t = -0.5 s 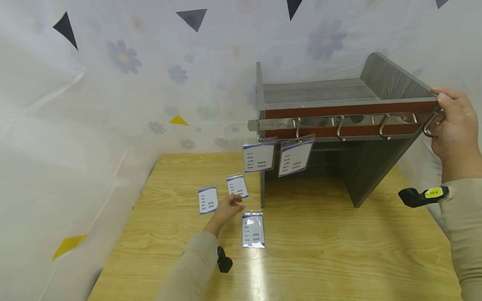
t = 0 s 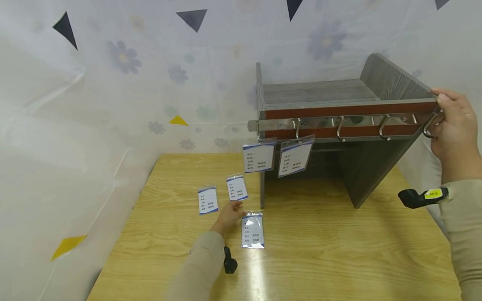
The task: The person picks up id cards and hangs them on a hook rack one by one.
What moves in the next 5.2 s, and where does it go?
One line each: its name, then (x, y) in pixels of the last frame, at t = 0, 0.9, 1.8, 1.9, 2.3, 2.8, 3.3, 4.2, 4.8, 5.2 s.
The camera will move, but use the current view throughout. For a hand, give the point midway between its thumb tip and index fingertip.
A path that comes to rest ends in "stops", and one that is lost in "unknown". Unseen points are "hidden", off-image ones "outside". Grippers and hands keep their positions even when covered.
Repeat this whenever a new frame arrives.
white and blue ID card in clear sleeve: (252, 230) (253, 231) (254, 232) (253, 231) (250, 231) (251, 228) (258, 223) (267, 215) (278, 211) (287, 209)
left hand: (247, 208) (250, 219) (248, 220) (247, 219) (247, 213) (248, 208) (254, 203) (264, 195) (275, 189) (282, 187)

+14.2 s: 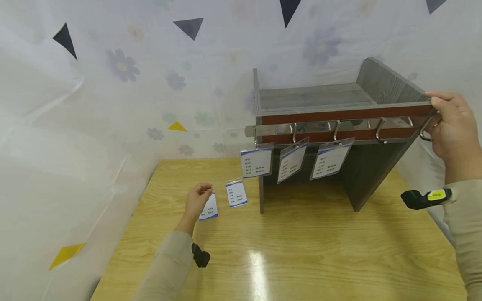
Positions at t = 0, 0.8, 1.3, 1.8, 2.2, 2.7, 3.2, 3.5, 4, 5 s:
white and blue ID card in clear sleeve: (209, 206) (209, 206) (207, 204) (207, 203) (208, 205) (208, 206) (209, 210) (208, 209) (212, 210) (229, 221)
left hand: (214, 188) (207, 195) (207, 204) (211, 206) (211, 208) (204, 208) (205, 206) (202, 204) (204, 202) (224, 208)

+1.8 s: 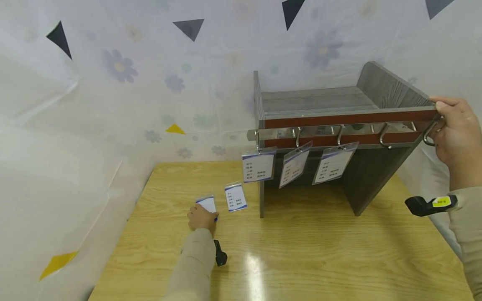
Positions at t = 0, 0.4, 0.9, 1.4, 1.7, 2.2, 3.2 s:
white and blue ID card in clear sleeve: (207, 208) (208, 211) (208, 212) (210, 215) (209, 214) (213, 215) (231, 228)
left hand: (210, 211) (210, 212) (203, 213) (203, 210) (200, 208) (203, 207) (223, 212)

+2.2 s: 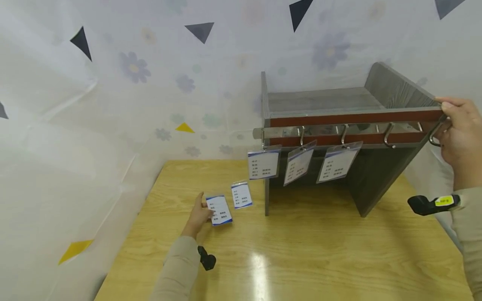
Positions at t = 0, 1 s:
white and blue ID card in clear sleeve: (219, 210) (236, 221)
left hand: (210, 203) (229, 208)

